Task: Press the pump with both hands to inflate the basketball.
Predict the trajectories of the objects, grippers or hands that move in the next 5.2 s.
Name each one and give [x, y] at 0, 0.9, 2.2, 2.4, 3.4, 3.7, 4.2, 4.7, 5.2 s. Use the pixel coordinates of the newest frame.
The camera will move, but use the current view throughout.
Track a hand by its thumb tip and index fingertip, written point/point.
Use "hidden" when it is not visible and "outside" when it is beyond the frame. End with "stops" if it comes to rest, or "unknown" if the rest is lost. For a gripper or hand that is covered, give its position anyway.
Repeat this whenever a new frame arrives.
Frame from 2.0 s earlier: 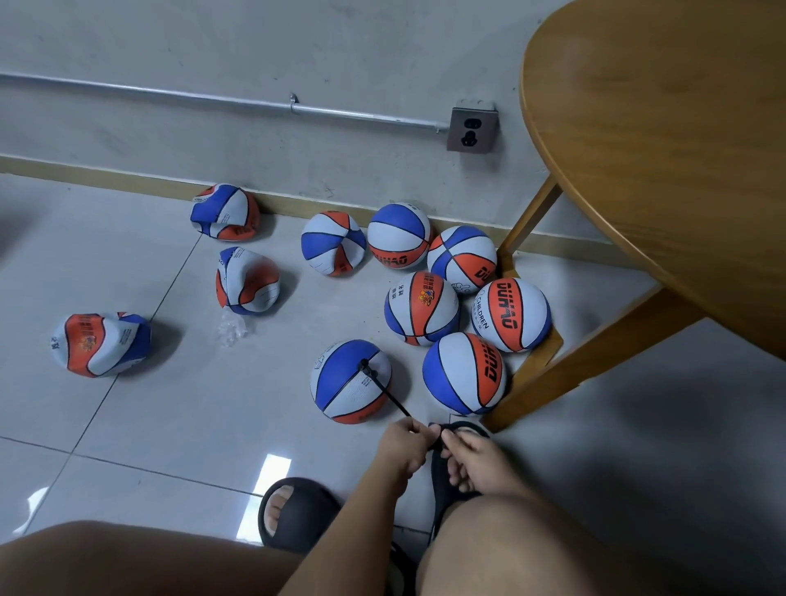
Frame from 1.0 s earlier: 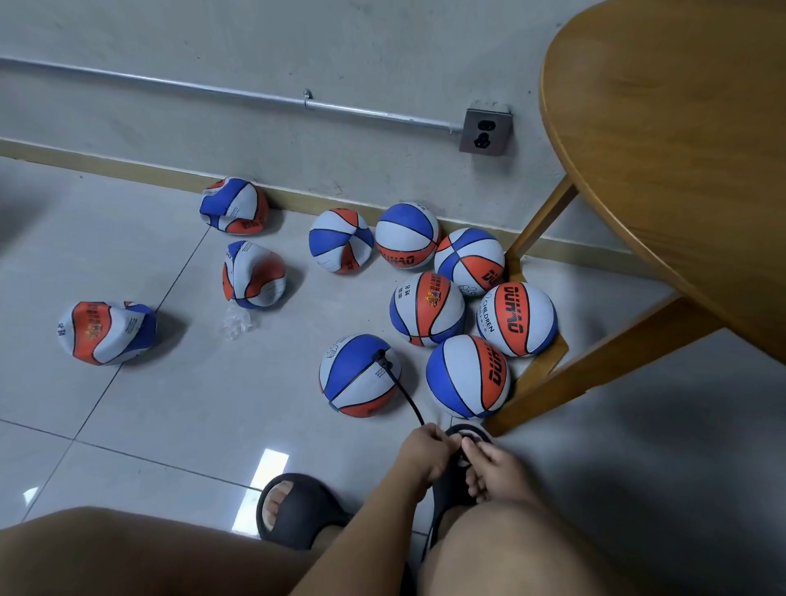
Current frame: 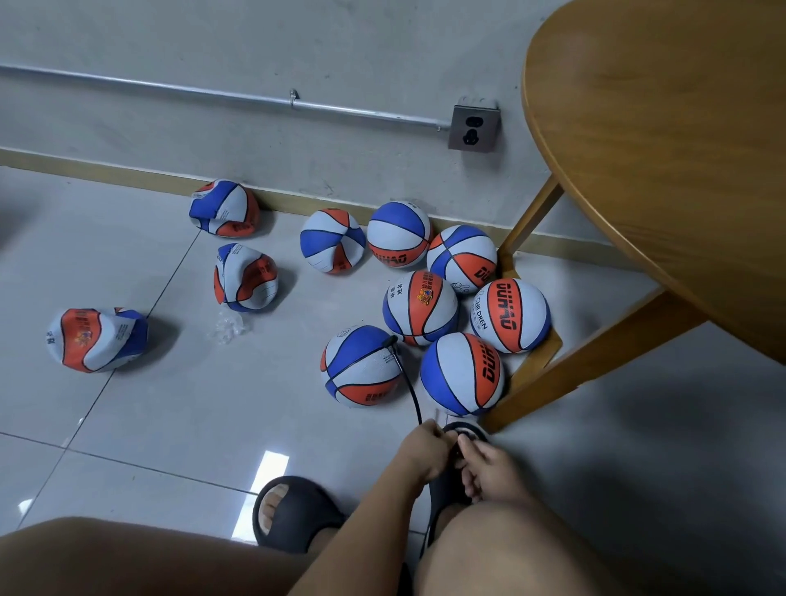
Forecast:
black hand pump with hose: [452, 450] [440, 421] [436, 441] [438, 410] [447, 410] [451, 421] [452, 436] [449, 420] [441, 418]
left hand: [456, 428]/[447, 443] [438, 396]/[432, 414] [435, 423]/[430, 442] [443, 378]/[433, 394] [459, 376]/[446, 397] [455, 394]/[444, 413] [454, 420]/[443, 441] [452, 398]/[440, 419] [445, 393]/[431, 413]
right hand: [460, 438]/[459, 470] [448, 412]/[452, 433] [443, 427]/[442, 446] [450, 382]/[452, 411] [462, 379]/[464, 407] [461, 397]/[465, 426] [458, 423]/[454, 444] [459, 399]/[462, 428] [451, 394]/[459, 425]

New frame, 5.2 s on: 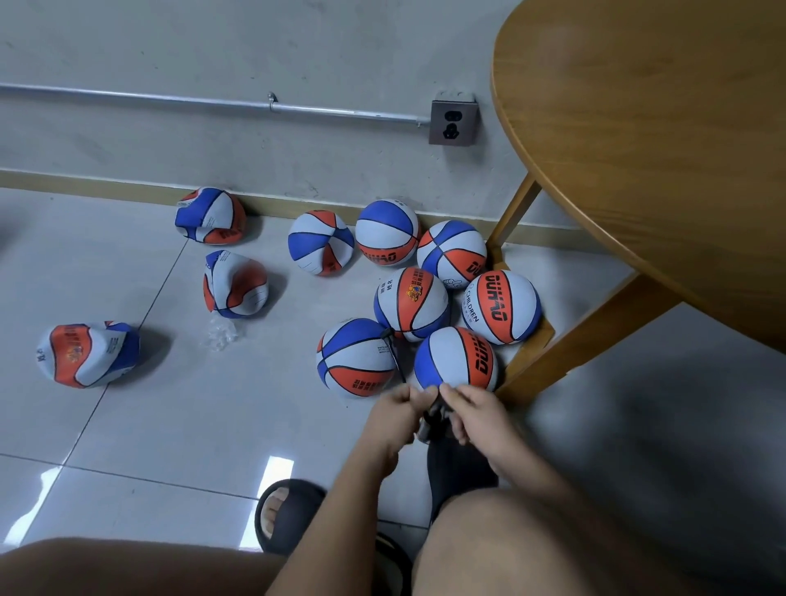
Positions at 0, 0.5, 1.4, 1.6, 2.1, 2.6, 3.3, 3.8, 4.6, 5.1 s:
black hand pump with hose: [434, 413] [437, 417] [437, 413] [433, 431] [436, 406] [435, 426] [431, 416] [425, 416] [428, 424] [426, 410]
left hand: [436, 388]/[423, 408] [436, 397]/[426, 417] [435, 392]/[427, 412] [432, 414]/[423, 433] [445, 377]/[432, 391] [432, 412]/[424, 429] [435, 390]/[427, 407] [427, 395]/[416, 397] [424, 412]/[417, 416] [423, 380]/[412, 384]
right hand: [443, 389]/[452, 418] [443, 398]/[448, 424] [442, 392]/[449, 418] [437, 412]/[443, 438] [450, 376]/[462, 409] [438, 412]/[441, 434] [441, 397]/[450, 418] [436, 398]/[441, 417] [433, 409]/[436, 422] [436, 379]/[444, 394]

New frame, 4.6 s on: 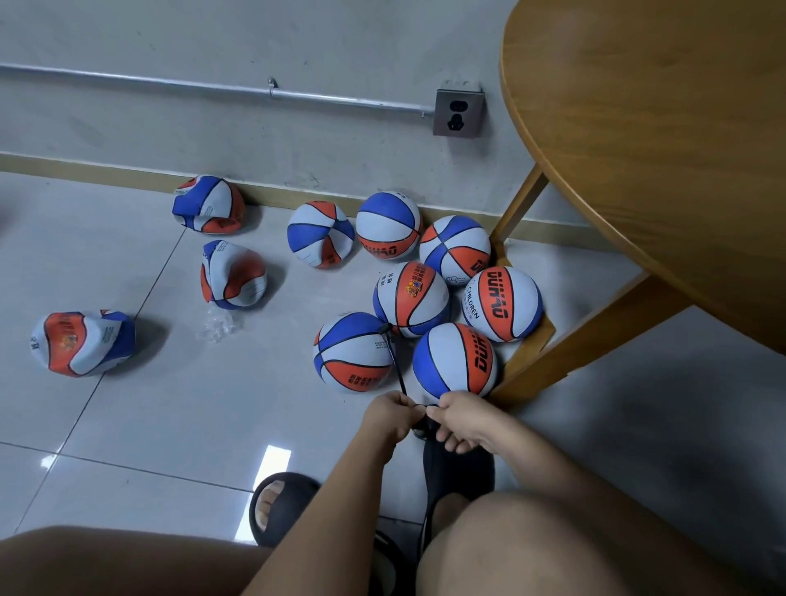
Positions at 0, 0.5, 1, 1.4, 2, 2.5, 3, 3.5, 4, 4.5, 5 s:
black hand pump with hose: [425, 420] [423, 407] [428, 420] [421, 406] [424, 426] [423, 406] [429, 427] [425, 407] [428, 425] [424, 400] [424, 414]
left hand: [422, 408]/[414, 412] [421, 377]/[410, 380] [425, 409]/[417, 413] [424, 375]/[410, 382] [420, 414]/[413, 420] [425, 366]/[414, 372] [428, 414]/[418, 419] [428, 366]/[416, 375] [424, 411]/[417, 415] [426, 363]/[415, 370] [422, 393]/[412, 398]
right hand: [431, 406]/[434, 418] [434, 376]/[442, 391] [433, 406]/[440, 418] [435, 375]/[446, 391] [431, 412]/[437, 425] [438, 372]/[447, 389] [438, 412]/[443, 425] [443, 372]/[450, 390] [437, 412]/[440, 426] [440, 369]/[445, 389] [433, 396]/[437, 413]

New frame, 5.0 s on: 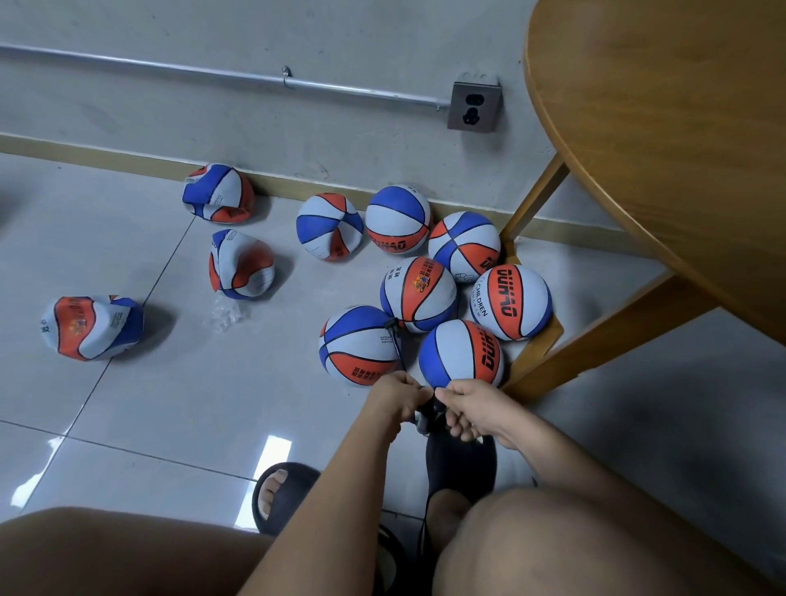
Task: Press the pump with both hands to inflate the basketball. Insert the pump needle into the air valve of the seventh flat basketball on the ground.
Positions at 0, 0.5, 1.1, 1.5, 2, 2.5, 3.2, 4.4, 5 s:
red, white and blue basketball: [360, 345] [360, 345] [360, 345] [360, 345] [363, 341] [361, 338] [365, 340] [357, 342] [333, 325]
left hand: [429, 389]/[418, 394] [431, 377]/[418, 382] [431, 398]/[422, 404] [435, 393]/[422, 398] [374, 347]/[348, 306] [377, 349]/[345, 312] [373, 350]/[346, 312] [336, 341]/[324, 313] [324, 329]/[305, 319]
right hand: [440, 393]/[443, 409] [439, 378]/[450, 400] [442, 401]/[447, 417] [442, 398]/[449, 407] [400, 320]/[418, 331] [388, 326]/[403, 335] [406, 320]/[417, 332] [369, 330]/[382, 308] [345, 355]/[347, 297]

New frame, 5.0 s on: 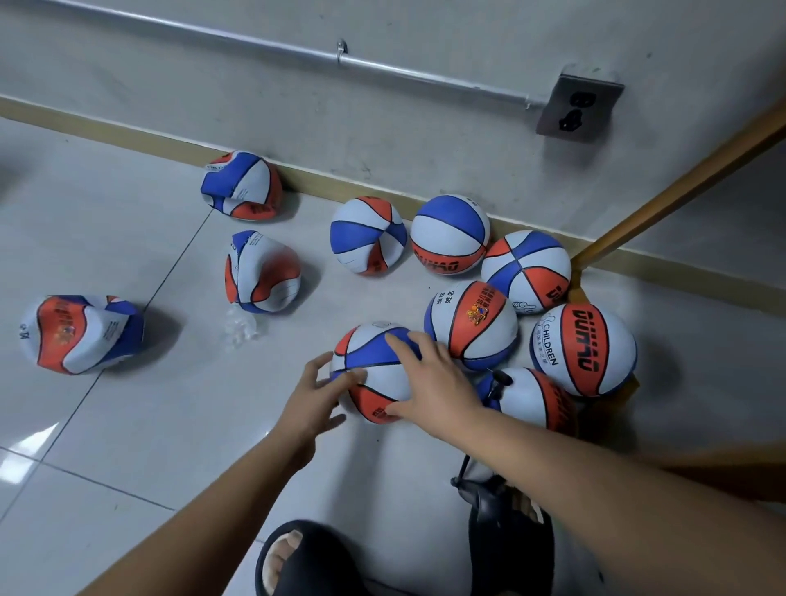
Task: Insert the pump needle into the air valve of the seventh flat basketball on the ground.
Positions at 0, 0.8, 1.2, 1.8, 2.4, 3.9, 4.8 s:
red, white and blue basketball: [378, 371] [493, 238] [502, 238] [497, 237] stops
flat red, white and blue basketball: [368, 235] [368, 235] [368, 235] [370, 240] [380, 279] [352, 403] [366, 414]
left hand: [364, 372]/[339, 353] [476, 249]/[455, 214] [445, 260]/[439, 224] [380, 258]/[361, 218] [376, 326]/[363, 305] [325, 414]/[315, 383] [354, 421]/[335, 372]
right hand: [386, 405]/[393, 331] [495, 276]/[535, 207] [486, 263]/[506, 203] [483, 261]/[506, 205] [480, 262]/[507, 206] [399, 411]/[391, 383] [401, 413]/[397, 397]

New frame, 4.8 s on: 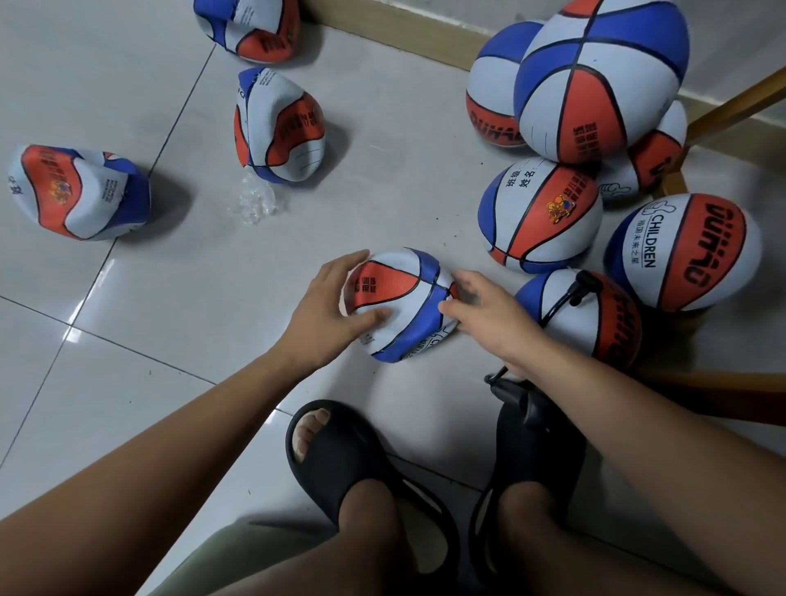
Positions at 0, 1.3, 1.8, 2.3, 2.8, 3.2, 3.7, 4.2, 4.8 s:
flat red, white and blue basketball: [400, 304] [401, 298] [390, 295] [417, 297] [419, 300] [420, 303] [429, 302] [439, 306] [436, 306]
left hand: [388, 309]/[368, 253] [367, 285]/[361, 287] [357, 278]/[340, 270] [379, 294]/[370, 259] [388, 315]/[374, 315] [395, 317]/[380, 271] [432, 320]/[415, 269] [442, 329]/[411, 284] [429, 324]/[412, 283]
right hand: [444, 305]/[438, 287] [452, 289]/[455, 287] [444, 301]/[438, 288] [459, 290]/[456, 295] [471, 305]/[458, 272] [465, 294]/[458, 271] [587, 267]/[597, 258] [565, 281]/[601, 295] [521, 315]/[524, 291]

